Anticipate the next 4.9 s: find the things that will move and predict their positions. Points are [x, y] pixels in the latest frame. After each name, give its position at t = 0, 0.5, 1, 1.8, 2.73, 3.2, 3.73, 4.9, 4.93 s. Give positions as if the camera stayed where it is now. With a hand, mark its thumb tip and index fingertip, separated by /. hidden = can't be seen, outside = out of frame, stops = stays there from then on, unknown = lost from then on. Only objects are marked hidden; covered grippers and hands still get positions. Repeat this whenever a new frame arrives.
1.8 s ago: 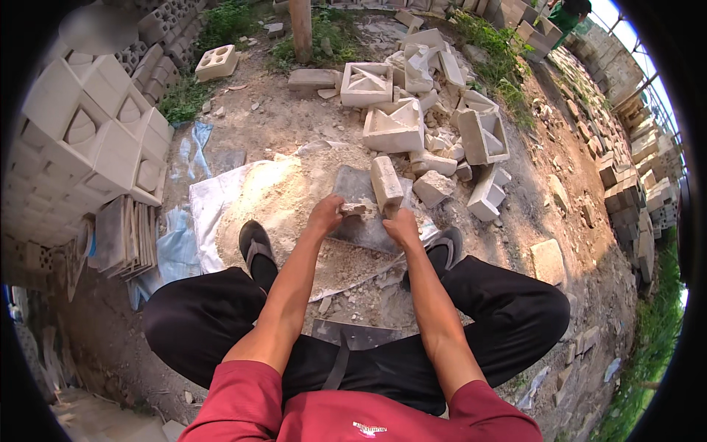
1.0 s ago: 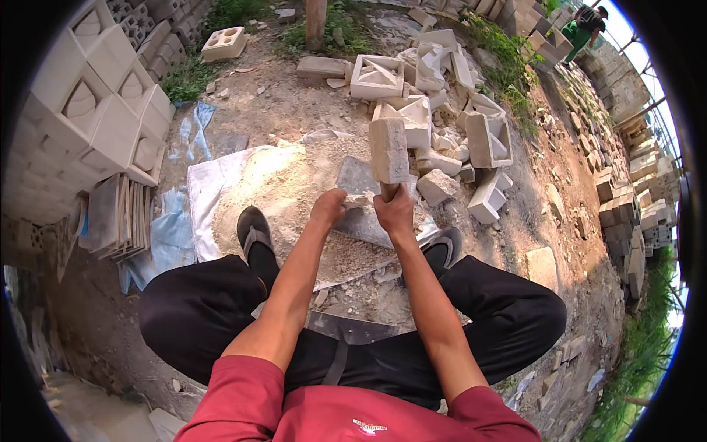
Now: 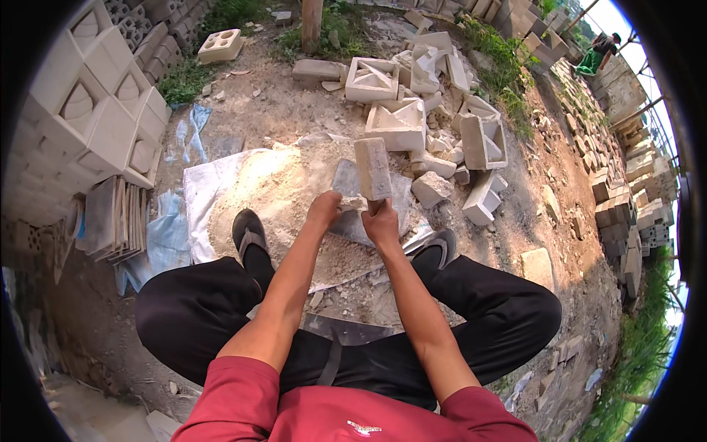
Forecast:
block-headed wooden mallet: [373, 171] [369, 181] [385, 189] [366, 189] [375, 173] [375, 171] [371, 176] [364, 189] [362, 187]
small pale concrete chunk: [352, 204] [349, 204] [348, 203] [348, 211] [344, 212] [345, 211] [344, 211] [332, 207] [330, 207]
left hand: [336, 209]/[337, 203] [336, 210]/[337, 204] [342, 214]/[342, 202] [350, 225]/[338, 203] [348, 231]/[331, 211] [347, 230]/[334, 210] [348, 230]/[333, 210] [338, 225]/[319, 207] [336, 225]/[318, 208]
right hand: [366, 212]/[379, 205] [368, 216]/[383, 209] [374, 218]/[387, 221] [361, 222]/[371, 219] [362, 212]/[372, 208] [363, 214]/[374, 207] [358, 216]/[369, 212] [361, 226]/[370, 225] [359, 224]/[368, 223]

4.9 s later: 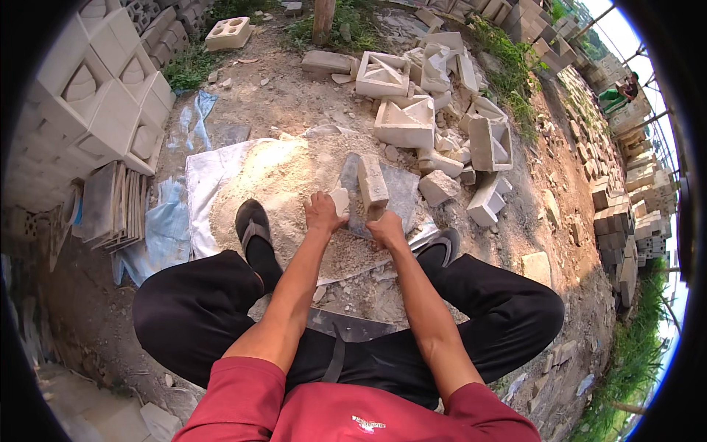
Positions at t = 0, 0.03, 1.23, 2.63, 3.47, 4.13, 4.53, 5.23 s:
block-headed wooden mallet: [373, 183] [372, 181] [380, 188] [366, 195] [394, 191] [398, 173] [385, 183] [371, 189]
right hand: [369, 221]/[378, 220] [367, 219]/[376, 219] [379, 226]/[388, 222] [363, 232]/[373, 229] [382, 222]/[394, 220] [383, 211]/[387, 217] [375, 221]/[386, 221] [372, 230]/[380, 227]

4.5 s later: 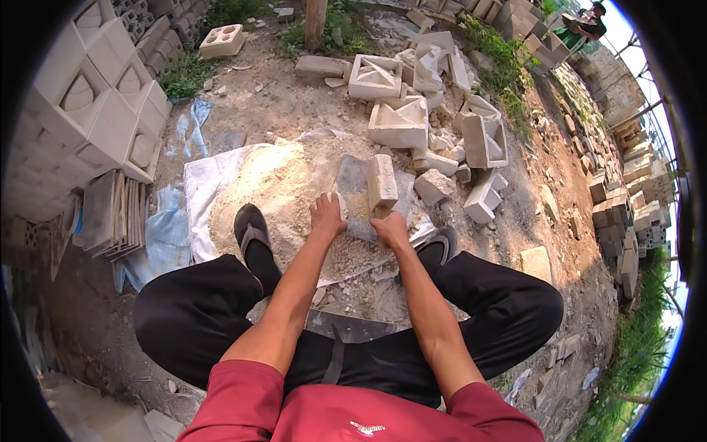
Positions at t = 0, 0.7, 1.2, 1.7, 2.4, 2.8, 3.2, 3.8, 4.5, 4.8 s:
block-headed wooden mallet: [382, 183] [369, 189] [356, 180] [376, 176] [368, 170] [370, 160] [374, 161] [372, 170] [376, 168] [365, 181]
small pale concrete chunk: [337, 203] [338, 205] [345, 206] stops
right hand: [373, 221]/[385, 220] [371, 230]/[379, 227] [360, 219]/[368, 212] [368, 214]/[376, 207] [357, 210]/[367, 202] [356, 201]/[366, 196] [362, 203]/[372, 199] [362, 210]/[372, 201] [365, 207]/[375, 201] [361, 217]/[370, 207]

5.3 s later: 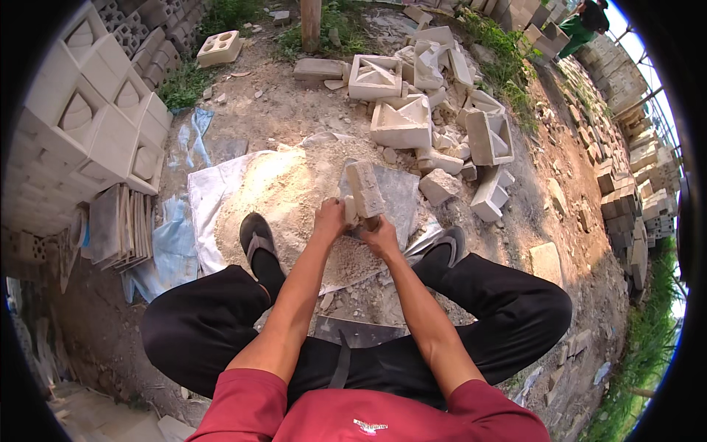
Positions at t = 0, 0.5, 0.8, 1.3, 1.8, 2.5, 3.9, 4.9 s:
block-headed wooden mallet: [366, 191] [393, 198] [393, 196] [379, 207] [373, 185] [366, 199] [363, 197] [354, 196]
small pale concrete chunk: [349, 210] [350, 210] [346, 208] [340, 206] [340, 208] [341, 207] [331, 206] [322, 208]
left hand: [349, 225]/[342, 203] [352, 228]/[353, 209] [356, 230]/[357, 207] [347, 228]/[339, 199] [344, 227]/[337, 204] [347, 225]/[338, 202] [340, 222]/[325, 197] [331, 222]/[315, 199]
right hand: [362, 229]/[370, 218] [384, 235]/[393, 228] [385, 234]/[394, 228] [366, 244]/[377, 241] [363, 223]/[373, 223] [359, 237]/[374, 231] [354, 237]/[368, 232] [350, 235]/[365, 226]

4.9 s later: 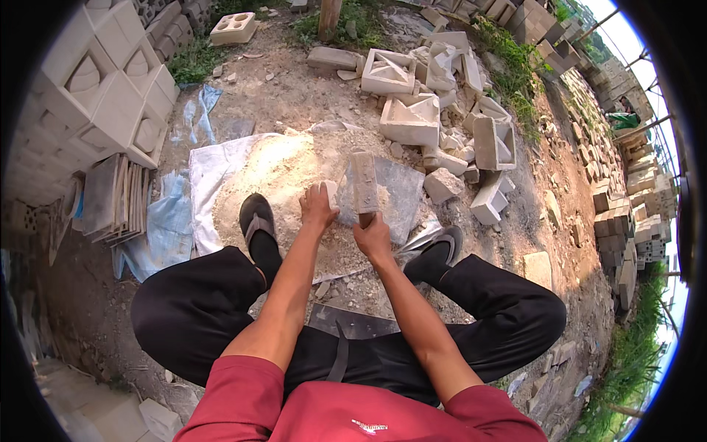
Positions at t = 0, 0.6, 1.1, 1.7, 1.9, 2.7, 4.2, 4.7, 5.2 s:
block-headed wooden mallet: [365, 185] [369, 182] [368, 181] [378, 187] [374, 180] [383, 184] [367, 183] [356, 193] [361, 188]
right hand: [356, 223]/[371, 217] [365, 221]/[375, 222] [366, 222]/[376, 215] [372, 223]/[384, 217] [374, 220]/[383, 217] [378, 221]/[389, 222] [361, 222]/[373, 219] [355, 231]/[369, 224] [364, 228]/[376, 220]

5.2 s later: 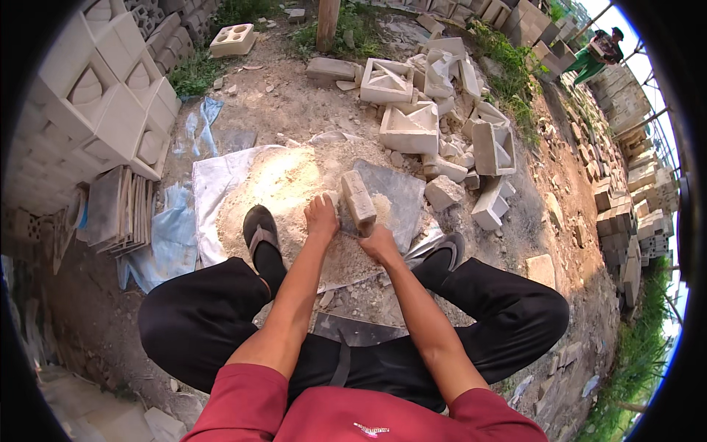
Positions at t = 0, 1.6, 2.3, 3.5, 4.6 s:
block-headed wooden mallet: [358, 199] [351, 199] [374, 197] [367, 192] [363, 188]

